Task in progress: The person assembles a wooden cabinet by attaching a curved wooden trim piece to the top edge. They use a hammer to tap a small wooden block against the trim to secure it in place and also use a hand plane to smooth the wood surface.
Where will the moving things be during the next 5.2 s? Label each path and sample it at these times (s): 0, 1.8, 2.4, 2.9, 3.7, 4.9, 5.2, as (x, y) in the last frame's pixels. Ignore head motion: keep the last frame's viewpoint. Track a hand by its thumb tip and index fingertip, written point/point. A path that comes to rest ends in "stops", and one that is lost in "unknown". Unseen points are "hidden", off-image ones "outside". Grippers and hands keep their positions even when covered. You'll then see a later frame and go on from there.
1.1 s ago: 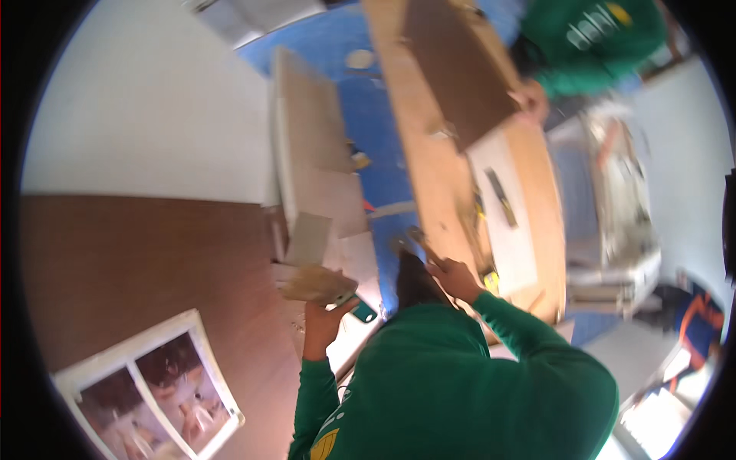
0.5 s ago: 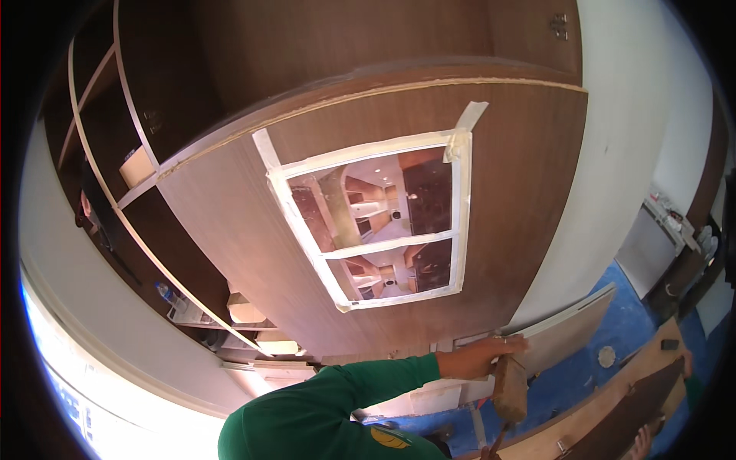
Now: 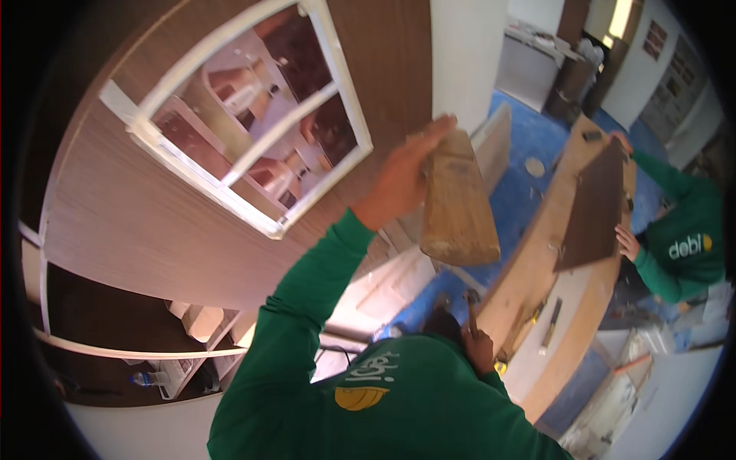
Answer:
wooden hand plane with teal blade: (457, 195) (465, 174) (454, 239) (461, 246) (448, 224) (452, 231) (451, 231)
claw hammer with wooden handle: (473, 317) (495, 298) (495, 319) (489, 325) (487, 324) (468, 300) (465, 311)
left hand: (448, 174)/(451, 126) (486, 207)/(481, 193) (452, 242)/(460, 206) (452, 239)/(461, 202) (456, 219)/(459, 219) (422, 228)/(462, 244) (420, 228)/(459, 245)
right hand: (464, 331)/(471, 340) (491, 317)/(500, 323) (492, 333)/(486, 348) (485, 338)/(480, 353) (486, 338)/(479, 345) (469, 315)/(482, 306) (471, 325)/(482, 314)

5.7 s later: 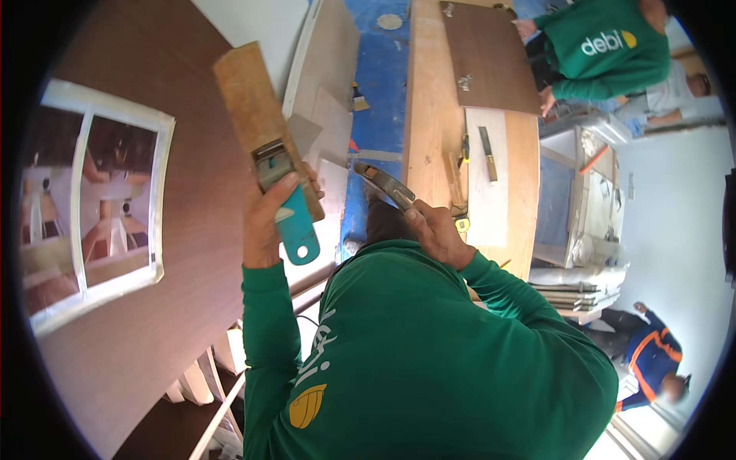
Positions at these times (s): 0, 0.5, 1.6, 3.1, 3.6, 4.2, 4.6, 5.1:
wooden hand plane with teal blade: (267, 132) (280, 153) (301, 116) (263, 121) (273, 131) (217, 109) (257, 97) (280, 89)
claw hammer with wooden handle: (397, 198) (413, 203) (415, 201) (403, 182) (359, 188) (395, 183) (397, 213) (398, 218)
left hand: (296, 177)/(298, 159) (291, 127)/(281, 86) (262, 110)/(247, 63) (266, 138)/(298, 123) (235, 153)/(293, 134) (252, 147)/(241, 119) (222, 89)/(199, 35) (259, 93)/(240, 38)
right hand: (410, 212)/(413, 224) (420, 217)/(421, 230) (422, 215)/(428, 232) (398, 199)/(405, 197) (362, 207)/(374, 185) (399, 201)/(407, 203) (403, 225)/(414, 232) (405, 231)/(416, 237)

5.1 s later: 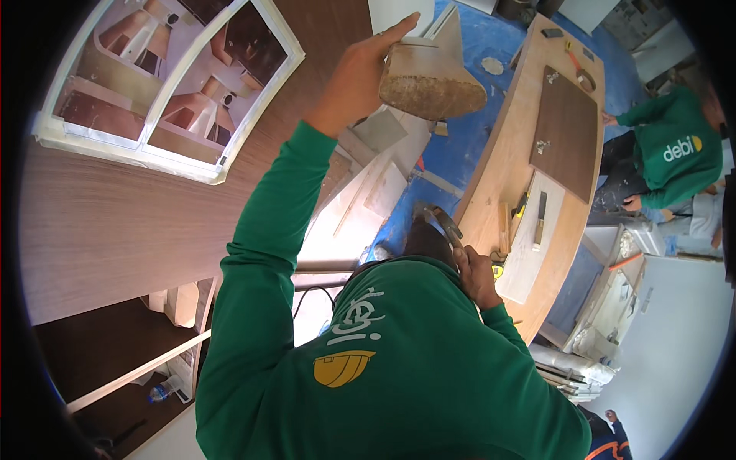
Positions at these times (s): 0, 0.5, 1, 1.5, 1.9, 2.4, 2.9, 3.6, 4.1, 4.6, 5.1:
wooden hand plane with teal blade: (429, 78) (416, 62) (417, 124) (422, 109) (402, 110) (444, 83) (446, 85) (471, 107) (457, 99) (418, 81) (400, 78)
claw hammer with wooden handle: (453, 237) (457, 230) (467, 230) (483, 215) (477, 211) (453, 237) (453, 234) (495, 172) (470, 207) (479, 196) (491, 201)
left hand: (407, 72)/(420, 21) (431, 80)/(429, 74) (428, 123)/(434, 127) (390, 101)/(435, 121) (418, 138)/(416, 128) (417, 60)/(426, 2) (424, 74)/(432, 25) (450, 96)/(458, 59) (440, 95)/(444, 62) (416, 91)/(435, 101) (404, 100)/(416, 104)
right hand: (456, 250)/(461, 261) (459, 243)/(461, 254) (458, 239)/(462, 239) (480, 225)/(482, 216) (475, 223)/(470, 232) (458, 249)/(460, 262) (458, 247)/(458, 261) (497, 173)/(480, 193) (472, 218)/(471, 235) (477, 211)/(476, 219) (487, 214)/(481, 218)

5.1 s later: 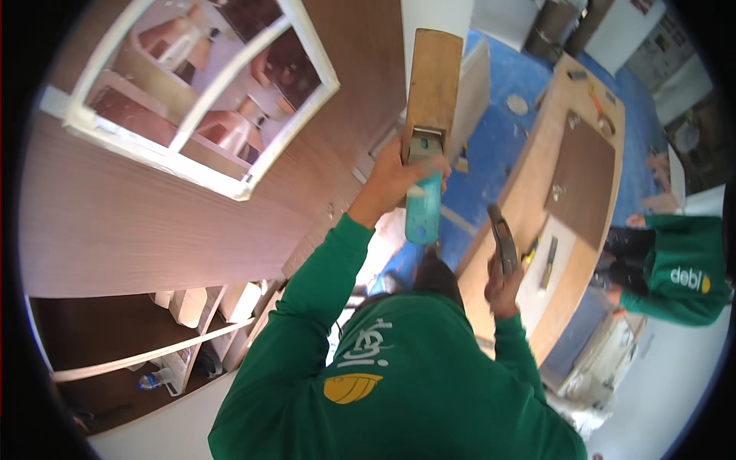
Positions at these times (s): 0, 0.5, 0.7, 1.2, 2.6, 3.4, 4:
wooden hand plane with teal blade: (430, 124) (444, 116) (458, 126) (460, 128) (410, 207) (391, 256) (81, 176)
claw hammer with wooden handle: (503, 247) (475, 286) (472, 285) (475, 283) (438, 257) hidden hidden
left hand: (432, 147)/(442, 150) (433, 106)/(441, 48) (430, 104)/(442, 48) (435, 129)/(440, 68) (386, 205)/(404, 223) (395, 234)/(400, 251) unknown
right hand: (497, 261)/(491, 262) (476, 294)/(476, 308) (473, 294)/(474, 309) (475, 294)/(478, 303) (445, 274)/(455, 271) (416, 252)/(419, 214) (137, 144)/(83, 85)

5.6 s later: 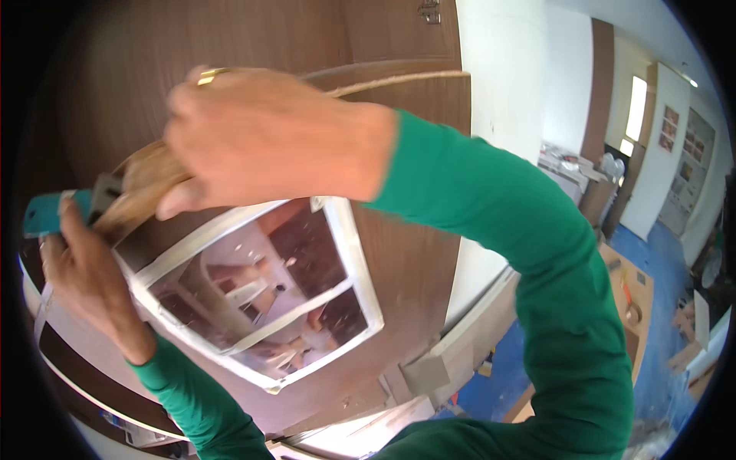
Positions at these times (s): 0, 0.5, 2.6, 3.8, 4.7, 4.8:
wooden hand plane with teal blade: (124, 195) (465, 72) (384, 75) (107, 215) (478, 71) (468, 71)
left hand: (66, 199)/(70, 217) (437, 50)/(409, 52) (319, 45)/(304, 64) (44, 231)/(48, 219) (442, 42)/(424, 47) (420, 41)/(402, 47)
right hand: (181, 218)/(210, 148) (493, 92)/(480, 58) (439, 80)/(420, 51) (183, 213)/(197, 169) (496, 79)/(484, 56) (488, 81)/(475, 56)

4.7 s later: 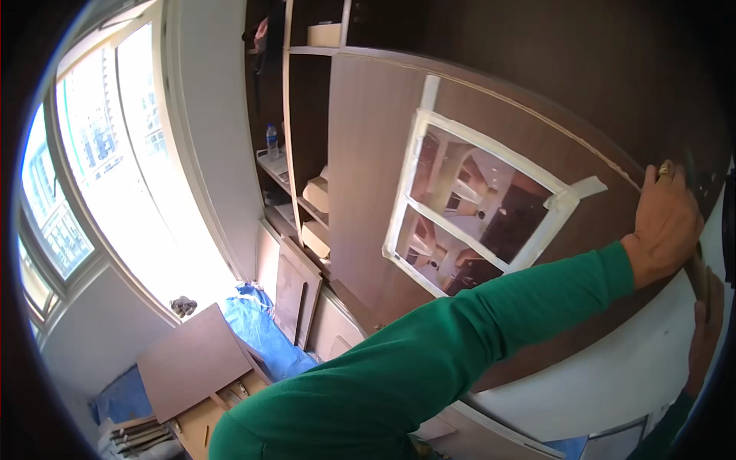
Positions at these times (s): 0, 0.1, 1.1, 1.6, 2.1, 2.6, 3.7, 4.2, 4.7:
wooden hand plane with teal blade: (697, 267) (691, 257) (342, 55) (481, 90) (670, 225) (523, 419) (392, 436) (403, 443) (369, 455)
left hand: (691, 210)/(680, 202) (679, 192)/(668, 186) (312, 32)/(322, 35) (404, 33)/(403, 32) (652, 166)/(638, 167) (509, 398)/(508, 382) (374, 425)/(402, 428) (378, 436)/(397, 443) (409, 429)/(401, 423)
right hand: (701, 295)/(712, 269) (697, 288)/(708, 260) (358, 73)/(384, 63) (527, 139)/(549, 126) (685, 277)/(699, 243) (522, 459)/(542, 441) outside/(357, 444) outside/(372, 457) (347, 455)/(340, 450)

